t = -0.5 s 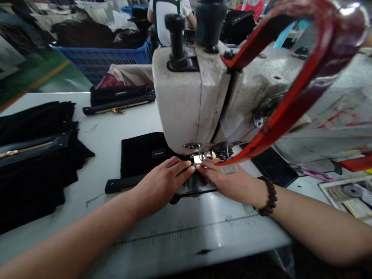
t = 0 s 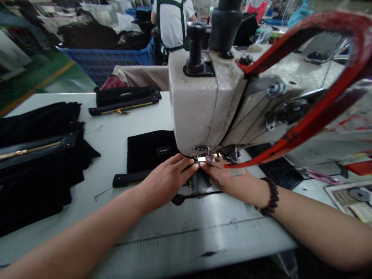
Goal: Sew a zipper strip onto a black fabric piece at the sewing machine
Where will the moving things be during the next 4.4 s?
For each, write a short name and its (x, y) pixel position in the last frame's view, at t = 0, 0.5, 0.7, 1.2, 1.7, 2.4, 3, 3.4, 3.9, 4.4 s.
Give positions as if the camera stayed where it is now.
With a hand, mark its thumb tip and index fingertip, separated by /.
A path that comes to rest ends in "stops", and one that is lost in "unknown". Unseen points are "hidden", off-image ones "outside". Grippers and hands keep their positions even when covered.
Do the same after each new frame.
black fabric piece with gold zipper: (156, 160) (156, 159) (156, 159) (155, 158) (155, 157) (142, 132) (127, 93) stops
black fabric piece with gold zipper: (35, 159) (35, 159) (35, 159) (35, 159) (35, 159) (35, 159) (14, 171) outside (22, 169) (24, 170)
left hand: (189, 174)/(199, 168) (191, 172)/(199, 165) (190, 172)/(199, 167) (189, 170)/(198, 165) (188, 171)/(199, 165) (91, 123)/(126, 118) outside/(6, 144) outside (6, 174)/outside (12, 171)/outside
right hand: (208, 168)/(203, 168) (209, 165)/(202, 168) (207, 165)/(203, 167) (207, 165)/(200, 168) (207, 167)/(200, 165) (211, 173)/(204, 171) (218, 177)/(207, 179) (220, 218)/(211, 220) (196, 263)/(198, 274) (173, 269)/(174, 272)

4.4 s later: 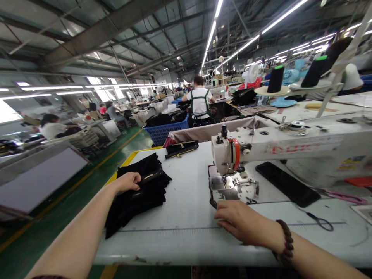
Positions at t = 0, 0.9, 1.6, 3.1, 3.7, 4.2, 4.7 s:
black fabric piece with gold zipper: (142, 186) (206, 239) (216, 245) (215, 239) (196, 222) (189, 218) (204, 193)
left hand: (142, 185)/(138, 183) (208, 223)/(213, 195) (226, 209)/(225, 214) (224, 203)/(220, 211) (217, 195)/(211, 201) (209, 190)/(206, 195) (217, 170)/(218, 172)
right hand: (221, 223)/(222, 229) (215, 226)/(212, 233) (229, 217)/(234, 227) (227, 207)/(231, 214) (236, 227)/(227, 225) (221, 215)/(221, 216) (232, 190)/(228, 193)

